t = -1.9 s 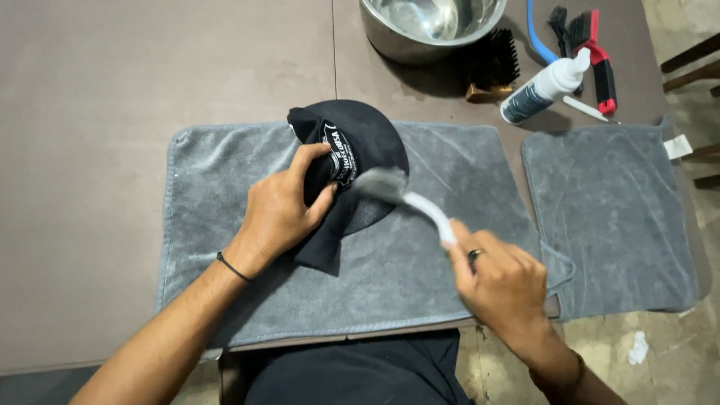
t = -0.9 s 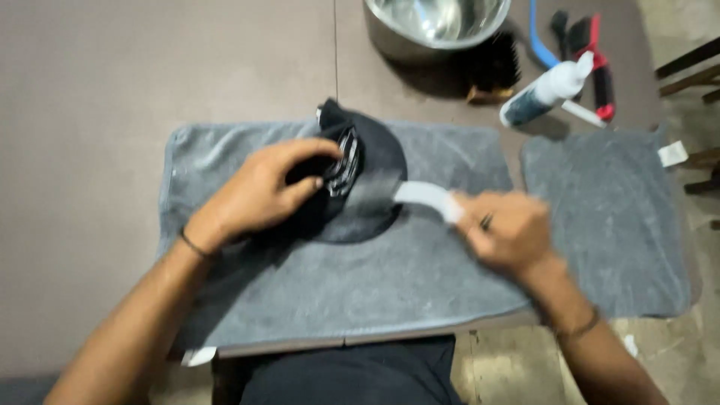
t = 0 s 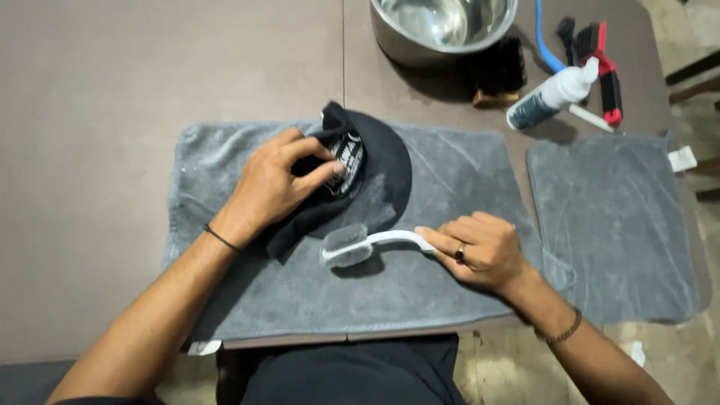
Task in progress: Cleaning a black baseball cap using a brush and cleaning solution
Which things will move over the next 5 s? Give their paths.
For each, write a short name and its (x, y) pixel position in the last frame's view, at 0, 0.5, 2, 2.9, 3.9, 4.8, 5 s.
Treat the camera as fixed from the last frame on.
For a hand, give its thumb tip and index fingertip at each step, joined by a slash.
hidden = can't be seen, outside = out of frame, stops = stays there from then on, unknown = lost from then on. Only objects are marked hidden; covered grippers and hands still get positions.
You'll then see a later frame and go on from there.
white long-handled brush: (387, 237) (436, 188) (424, 242) (508, 140) (523, 56) (557, 25) (551, 27)
right hand: (429, 244)/(423, 235) (466, 218)/(466, 211) (447, 251)/(444, 238) (506, 192)/(521, 179) (502, 111)/(516, 91) (591, 20)/(558, 35) (592, 30)/(562, 45)

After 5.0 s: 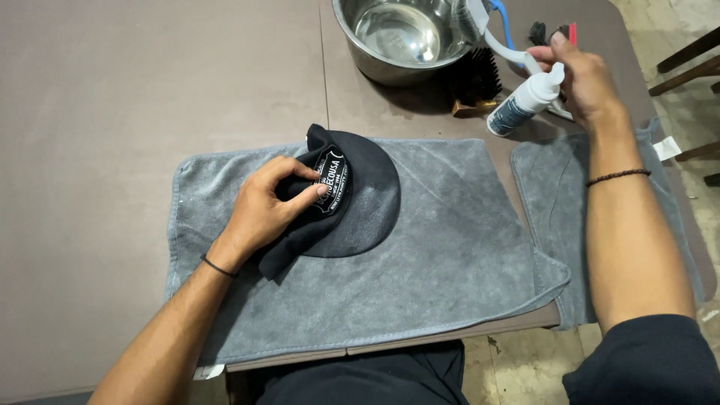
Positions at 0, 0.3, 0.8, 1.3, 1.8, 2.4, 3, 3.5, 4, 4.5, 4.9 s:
white long-handled brush: (496, 46) (499, 52) (489, 61) stops
dark wooden block brush: (461, 87) (461, 87) (461, 87) (461, 89) (471, 96) (433, 33) (371, 209) (381, 171) (361, 246) (341, 244) (326, 250)
right hand: (554, 38)/(530, 54) (557, 44)/(533, 59) (546, 61)/(537, 70) (451, 110)/(474, 92) (459, 109)/(483, 78) outside (376, 214)/(348, 208) (390, 179)/(362, 162) (365, 259)/(344, 248) (349, 259)/(325, 241) (326, 271)/(310, 250)

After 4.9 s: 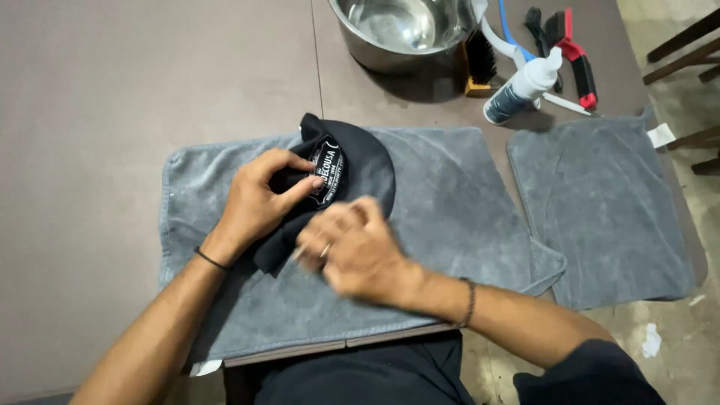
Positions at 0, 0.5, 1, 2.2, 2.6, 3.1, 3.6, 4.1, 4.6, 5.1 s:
black baseball cap: (326, 185) (324, 185) (324, 186) (320, 180) (317, 177) (317, 177) (316, 173) (317, 173) (313, 178) (322, 181)
dark wooden block brush: (323, 242) (336, 214) (336, 221) (332, 226) (329, 228) (317, 234) (312, 221) (316, 220) (347, 189) (353, 228)
left hand: (316, 181)/(312, 167) (318, 181)/(312, 167) (317, 183)/(312, 169) (285, 237)/(302, 152) (279, 225)/(300, 163) (280, 225)/(300, 164) (282, 225)/(302, 163) (286, 225)/(304, 163) (307, 184)/(307, 159) (318, 159)/(297, 155)
right hand: (323, 263)/(306, 243) (343, 233)/(335, 214) (346, 237)/(331, 213) (334, 245)/(313, 211) (326, 241)/(305, 229) (313, 249)/(292, 231) (308, 244)/(287, 208) (310, 246)/(286, 209) (336, 212)/(321, 200) (351, 265)/(333, 242)

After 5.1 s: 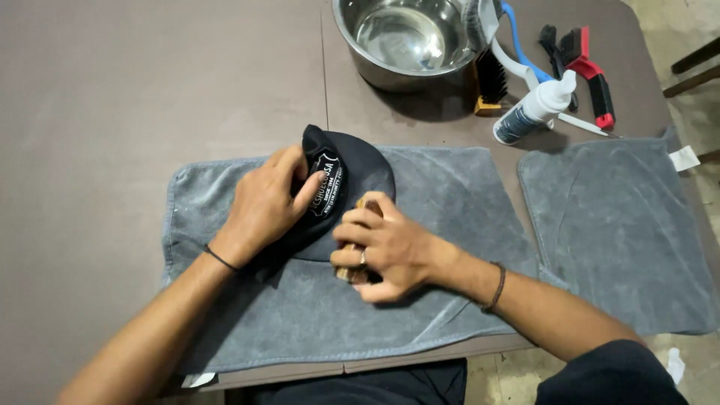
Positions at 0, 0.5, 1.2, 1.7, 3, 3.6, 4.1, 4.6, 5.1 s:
dark wooden block brush: (357, 250) (391, 198) (375, 227) (392, 197) (402, 187) (383, 258) (380, 262) (382, 258) (388, 229)
left hand: (323, 179)/(302, 175) (324, 178)/(310, 147) (324, 177)/(311, 150) (322, 176)/(310, 159) (326, 175)/(313, 154) (323, 175)/(310, 158) (321, 175)/(310, 159) (323, 174)/(308, 155) (324, 175)/(313, 154)
right hand: (354, 287)/(335, 263) (379, 222)/(375, 195) (372, 265)/(343, 236) (388, 237)/(366, 196) (393, 220)/(386, 184) (385, 293)/(360, 261) (383, 301)/(353, 278) (384, 296)/(352, 266) (382, 263)/(357, 230)

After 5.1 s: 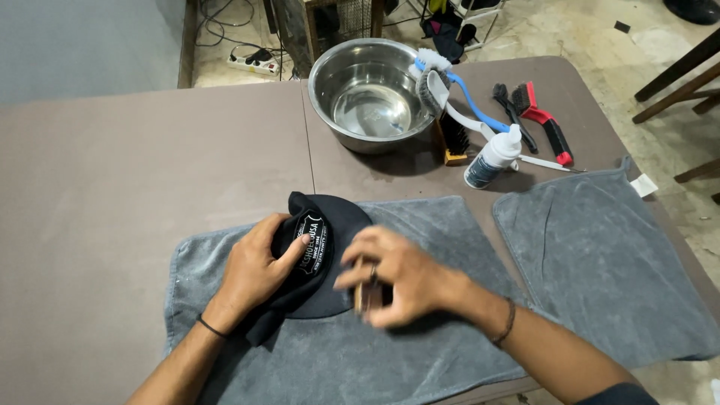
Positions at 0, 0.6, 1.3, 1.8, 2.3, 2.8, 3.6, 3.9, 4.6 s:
dark wooden block brush: (369, 282) (382, 244) (353, 329) (355, 325) (357, 316) (354, 321) (380, 234) (356, 317) (382, 235)
right hand: (368, 316)/(339, 286) (377, 274)/(357, 247) (353, 377)/(320, 347) (349, 374)/(320, 337) (349, 361)/(322, 326) (347, 370)/(319, 333) (365, 258)/(364, 220) (346, 356)/(325, 318) (364, 260)/(361, 225)

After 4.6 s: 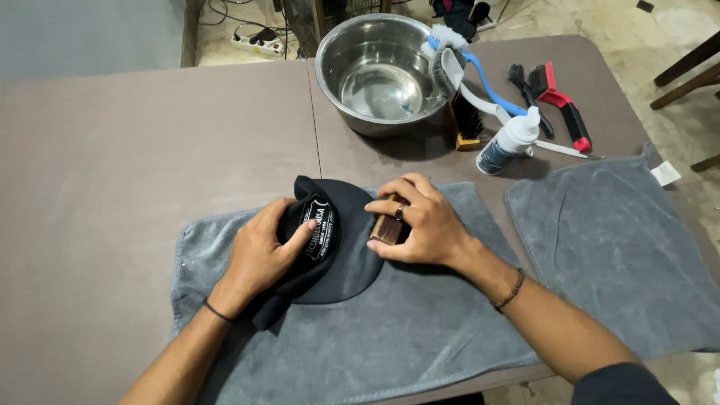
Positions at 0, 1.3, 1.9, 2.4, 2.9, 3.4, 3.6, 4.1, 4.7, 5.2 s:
black baseball cap: (317, 243) (316, 243) (317, 243) (318, 243) (318, 243) (317, 246) (315, 271) (295, 263) stops
dark wooden block brush: (390, 220) (376, 241) (387, 214) (386, 211) (387, 208) (378, 232) (386, 225) (365, 277) (362, 252) (346, 300)
left hand: (313, 224)/(302, 203) (311, 223)/(299, 210) (312, 224)/(303, 204) (314, 223)/(302, 203) (312, 223)/(303, 204) (305, 217)/(305, 196) (316, 235)/(326, 213) (312, 232)/(319, 221) (325, 235)/(306, 230) (325, 234)/(309, 222)
right hand: (372, 246)/(369, 210) (359, 267)/(348, 231) (372, 237)/(368, 202) (371, 235)/(365, 197) (371, 230)/(370, 196) (367, 280)/(362, 215) (374, 276)/(370, 206) (365, 321)/(345, 262) (363, 299)/(351, 236) (349, 347)/(327, 287)

